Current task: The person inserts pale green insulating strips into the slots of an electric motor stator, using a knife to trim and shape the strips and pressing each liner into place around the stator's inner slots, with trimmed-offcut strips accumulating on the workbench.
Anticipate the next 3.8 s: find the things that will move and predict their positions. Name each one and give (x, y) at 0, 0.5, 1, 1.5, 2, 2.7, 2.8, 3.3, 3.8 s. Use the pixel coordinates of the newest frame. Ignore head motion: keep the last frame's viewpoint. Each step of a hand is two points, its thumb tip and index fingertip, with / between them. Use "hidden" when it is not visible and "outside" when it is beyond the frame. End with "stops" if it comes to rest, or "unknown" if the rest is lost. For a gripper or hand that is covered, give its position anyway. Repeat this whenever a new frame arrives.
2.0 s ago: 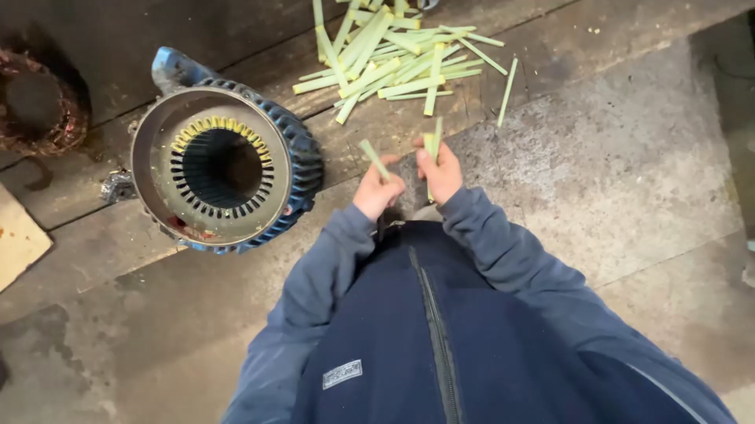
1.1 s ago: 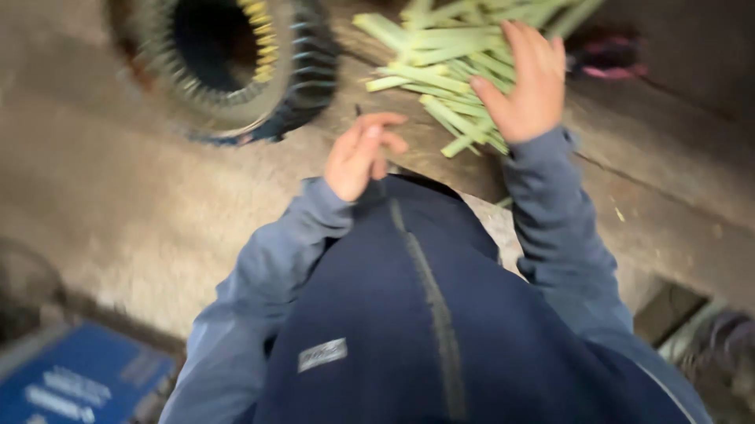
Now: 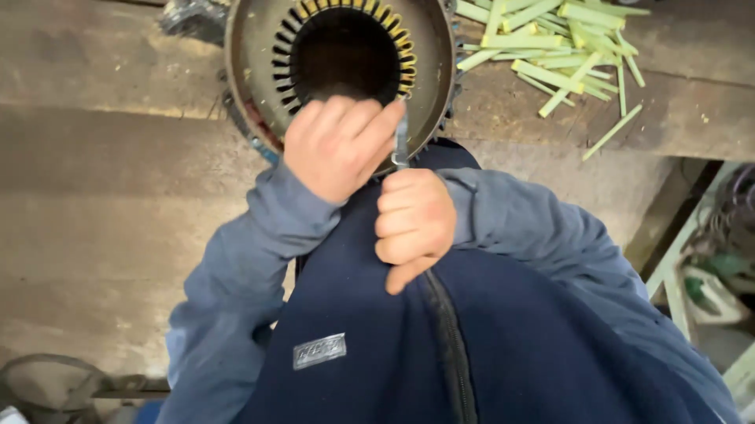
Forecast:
electric motor stator: (342, 65) (344, 62) (342, 61) (344, 52) (345, 54) (342, 79) (344, 80) (344, 84) (337, 82)
knife with dark handle: (401, 153) (399, 150) (395, 151) (392, 114) (398, 117) (438, 74) (433, 77) (415, 88) (397, 98)
left hand: (391, 140)/(405, 112) (389, 157)/(402, 128) (392, 152)/(398, 126) (369, 134)/(386, 113) (370, 125)/(389, 105) (376, 95)/(374, 82) (374, 95)/(371, 82) (369, 98)/(364, 87) (358, 84)/(354, 75)
right hand: (389, 300)/(392, 245) (353, 285)/(390, 240) (349, 276)/(383, 235) (296, 247)/(335, 208) (327, 261)/(338, 205) (526, 94)/(512, 72) (572, 80)/(506, 91) (515, 68)/(487, 91) (467, 118)/(450, 107)

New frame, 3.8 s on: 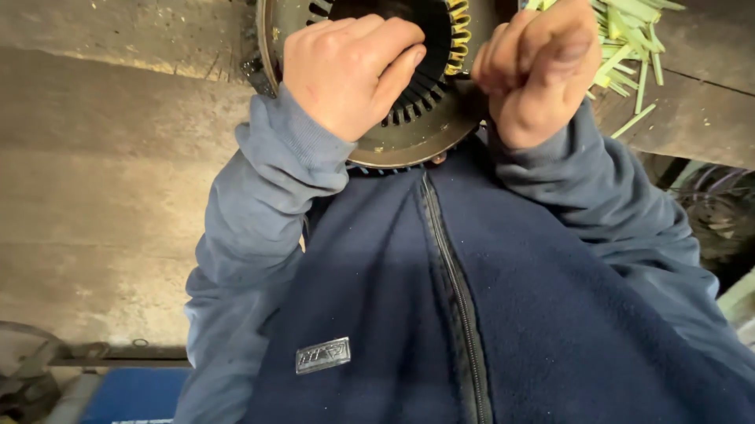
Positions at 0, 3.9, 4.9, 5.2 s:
electric motor stator: (383, 47) (388, 58) (395, 77) (396, 61)
knife with dark handle: (466, 75) (538, 69) (532, 87) (524, 100)
left hand: (417, 52)/(414, 41) (482, 68)/(489, 55) (488, 83)/(501, 70) (488, 79)/(500, 65)

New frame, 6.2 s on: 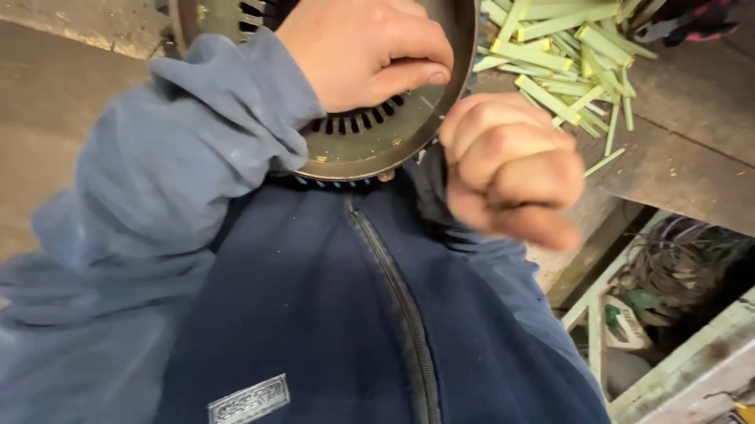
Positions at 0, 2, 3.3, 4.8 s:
electric motor stator: (330, 61) (294, 92) outside outside
left hand: (439, 81)/(441, 66) (353, 18)/(373, 6) outside outside
right hand: (595, 249)/(514, 190) (440, 115)/(437, 90) (455, 142)/(452, 154) (376, 128)/(455, 147)

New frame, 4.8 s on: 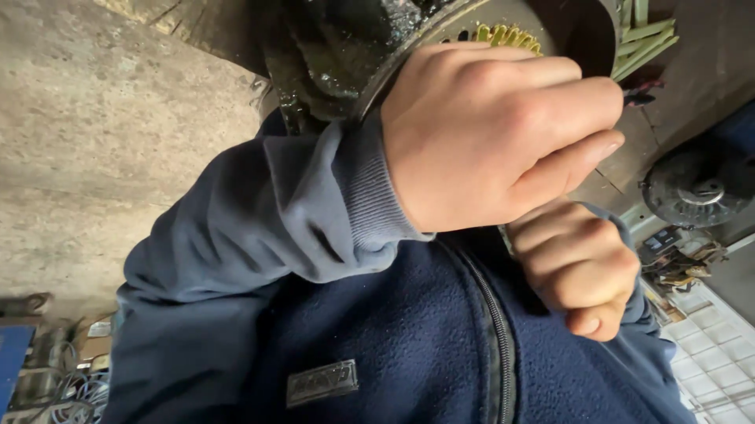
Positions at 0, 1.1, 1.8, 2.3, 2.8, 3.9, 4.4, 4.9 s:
electric motor stator: (460, 82) (451, 89) (482, 117) (454, 91) stops
knife with dark handle: hidden hidden (593, 258) (555, 247) (525, 239) (510, 230) (490, 226) (490, 244)
pale green insulating strip: hidden hidden (515, 193) (534, 166) (526, 170) stops
left hand: (616, 136)/(577, 126) (607, 145)/(584, 127) (593, 174)/(583, 157) (607, 231)/(623, 227) (565, 217)/(622, 196) (500, 235)/(532, 206) (488, 250)/(518, 230) (487, 241)/(517, 230)
right hand: (579, 316)/(576, 288) (514, 173)/(511, 149) (643, 299)/(629, 265) unknown

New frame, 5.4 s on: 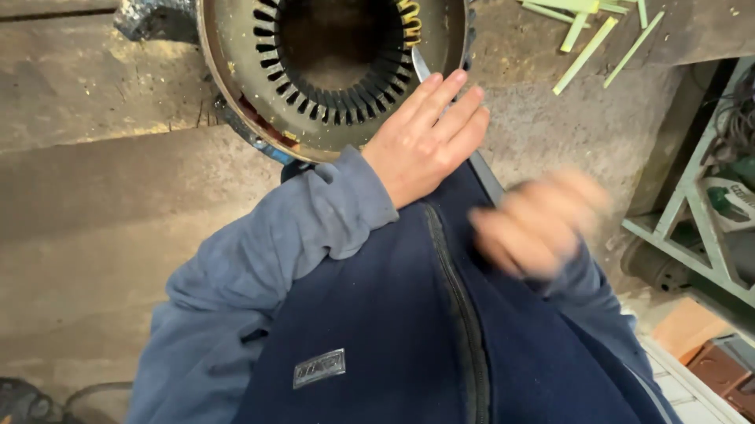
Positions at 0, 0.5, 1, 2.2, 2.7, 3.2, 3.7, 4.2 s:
electric motor stator: (336, 41) (332, 44) (333, 41) (335, 42) (335, 38) (330, 38) (327, 42) (324, 29)
knife with dark handle: (464, 139) (500, 118) (475, 79) (459, 111) (455, 117) (451, 118) (456, 100) outside
left hand: (458, 142)/(479, 113) (471, 129)/(507, 81) (452, 149)/(483, 84) (443, 148)/(468, 81) (440, 148)/(464, 83) (439, 143)/(462, 85) (435, 146)/(461, 79) (437, 173)/(459, 147)
right hand: (453, 231)/(464, 206) (529, 142)/(532, 104) (546, 132)/(492, 88) (483, 152)/(475, 109) (476, 158)/(471, 115) (473, 158)/(467, 114) (485, 136)/(471, 92) outside

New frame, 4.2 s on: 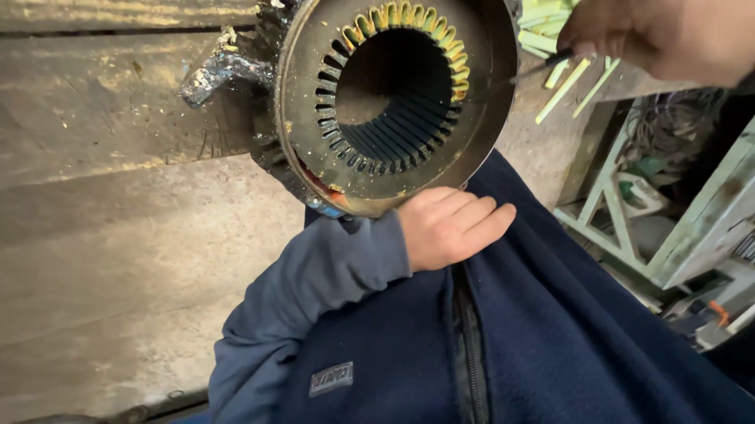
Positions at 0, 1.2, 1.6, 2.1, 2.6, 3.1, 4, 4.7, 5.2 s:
knife with dark handle: (545, 65) hidden hidden (468, 124) (553, 107) (545, 100) (546, 72) (541, 79) (547, 82)
left hand: (484, 228)/(511, 208) (481, 230)/(509, 204) (483, 229)/(506, 207) (485, 232)/(510, 211) (493, 210)/(509, 175) (499, 208)/(502, 149) (500, 205)/(504, 147) (496, 201)/(500, 154) (498, 203)/(501, 156)
right hand: (590, 52)/(577, 46) (496, 130)/(504, 113) (474, 120)/(484, 107) (518, 139)/(503, 124) (596, 127)/(583, 98) (588, 116)/(574, 83) (596, 72)/(571, 44) (607, 75)/(571, 56) (591, 89)/(570, 60)

